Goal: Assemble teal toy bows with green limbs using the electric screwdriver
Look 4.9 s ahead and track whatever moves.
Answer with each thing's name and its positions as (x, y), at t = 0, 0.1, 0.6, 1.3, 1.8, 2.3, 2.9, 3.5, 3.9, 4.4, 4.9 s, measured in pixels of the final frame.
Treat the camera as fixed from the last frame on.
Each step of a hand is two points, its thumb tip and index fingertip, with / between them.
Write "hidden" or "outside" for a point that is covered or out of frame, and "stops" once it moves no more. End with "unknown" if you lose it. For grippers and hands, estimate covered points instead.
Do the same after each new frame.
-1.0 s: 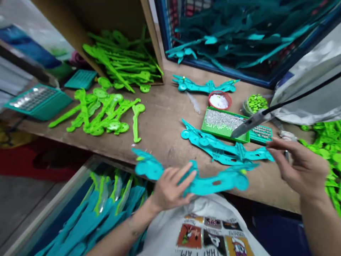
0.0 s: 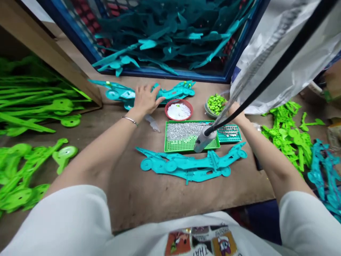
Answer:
teal bow half shell: (144, 94) (143, 93) (156, 95) stops
teal bow half shell: (189, 172) (189, 172) (191, 173) (195, 202) (195, 203) (195, 203) (195, 195) (195, 195) (194, 194) stops
small green peg: hidden hidden (236, 121) (245, 179) (238, 186) (242, 178) (235, 180) (234, 180) (234, 179) (234, 179) (234, 175)
left hand: (165, 95)/(158, 88) (164, 100)/(155, 93) (196, 167)/(199, 157) (170, 215)/(182, 201) (203, 217)/(204, 192) (202, 212)/(204, 191) (199, 204)/(202, 185) (199, 203)/(201, 185) (198, 202)/(201, 185) (197, 202)/(201, 184) (202, 206)/(201, 179)

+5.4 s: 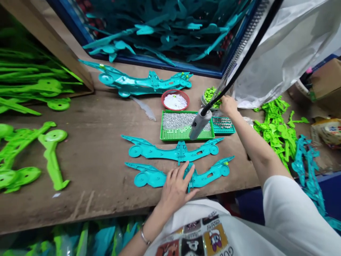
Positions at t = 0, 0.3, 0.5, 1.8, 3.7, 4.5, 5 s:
teal bow half shell: (188, 178) (190, 178) (192, 178) hidden (152, 93) (154, 97) (154, 97)
teal bow half shell: (181, 153) (181, 153) (181, 153) (181, 153) (181, 153) (181, 159) (181, 167)
small green peg: (226, 163) (226, 163) (226, 163) (226, 163) (181, 76) stops
small green peg: hidden hidden (202, 146) hidden (107, 93) (109, 100) (109, 100)
right hand: (225, 103)/(222, 99) (219, 114)/(218, 112) (199, 149)/(198, 145) (146, 173)/(138, 173) unknown

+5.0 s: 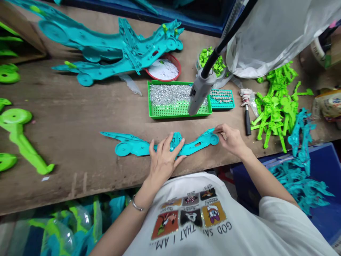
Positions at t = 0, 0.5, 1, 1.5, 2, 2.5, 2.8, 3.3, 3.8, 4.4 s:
teal bow half shell: (176, 146) (175, 146) (176, 147) (176, 146) (177, 146) (180, 147) (179, 147) (177, 145) (117, 176) (117, 49)
small green peg: hidden hidden (215, 134) (215, 134) (215, 134) (215, 134) (215, 134) (215, 134) (172, 152) (165, 19)
small green peg: hidden hidden hidden hidden hidden (123, 142) (121, 142) (79, 158) (6, 184) (13, 29)
left hand: (182, 154)/(184, 141) (180, 152)/(183, 142) (182, 153)/(184, 142) (182, 155)/(185, 142) (186, 156)/(186, 142) (187, 155)/(184, 141) (185, 153)/(183, 138) (186, 153)/(181, 138) (131, 175)/(109, 164) (136, 62)/(115, 38)
right hand: (220, 134)/(215, 132) (218, 135)/(210, 133) (229, 79)/(227, 76) (230, 71)/(230, 72) (237, 103)/(237, 99) (128, 143)/(122, 143) (125, 143)/(120, 144) (129, 142)/(125, 142) unknown

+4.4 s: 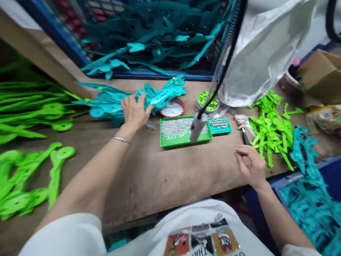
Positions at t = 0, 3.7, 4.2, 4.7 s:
teal bow half shell: (143, 101) (153, 101) stops
left hand: (154, 106)/(142, 95) (150, 168)/(149, 160) (156, 161)/(145, 149) (157, 144)/(123, 134)

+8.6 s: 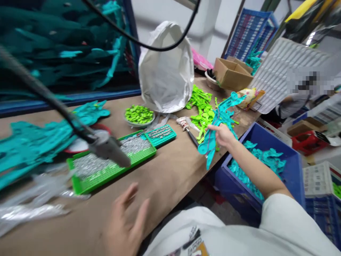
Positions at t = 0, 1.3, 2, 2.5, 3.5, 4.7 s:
teal bow shell with wires: (217, 129) (144, 188) (143, 189) (144, 190) (143, 190) (136, 194)
left hand: (151, 202)/(138, 182) (135, 209)/(124, 191) (134, 205)/(128, 187) (133, 204)/(129, 189) (129, 206)/(125, 188) (116, 213)/(114, 188)
right hand: (205, 124)/(209, 127) (174, 132)/(171, 131) (171, 135)/(169, 134) (171, 165)/(167, 166) (166, 170)/(163, 172) (165, 167)/(161, 168)

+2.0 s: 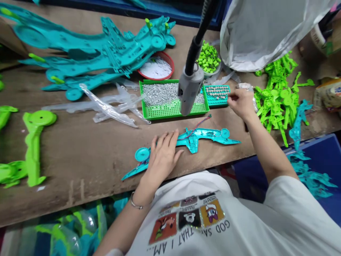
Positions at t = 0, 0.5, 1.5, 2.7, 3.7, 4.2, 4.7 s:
left hand: (180, 148)/(179, 131) (179, 147)/(179, 133) (178, 148)/(178, 132) (173, 150)/(177, 129) (172, 148)/(176, 129) (168, 146)/(176, 128) (166, 146)/(176, 126)
right hand: (229, 100)/(226, 98) (217, 132)/(212, 130) (212, 135)/(208, 134) (214, 131)/(210, 131) (213, 131)/(207, 132) (211, 130)/(206, 133) (208, 129)/(204, 130)

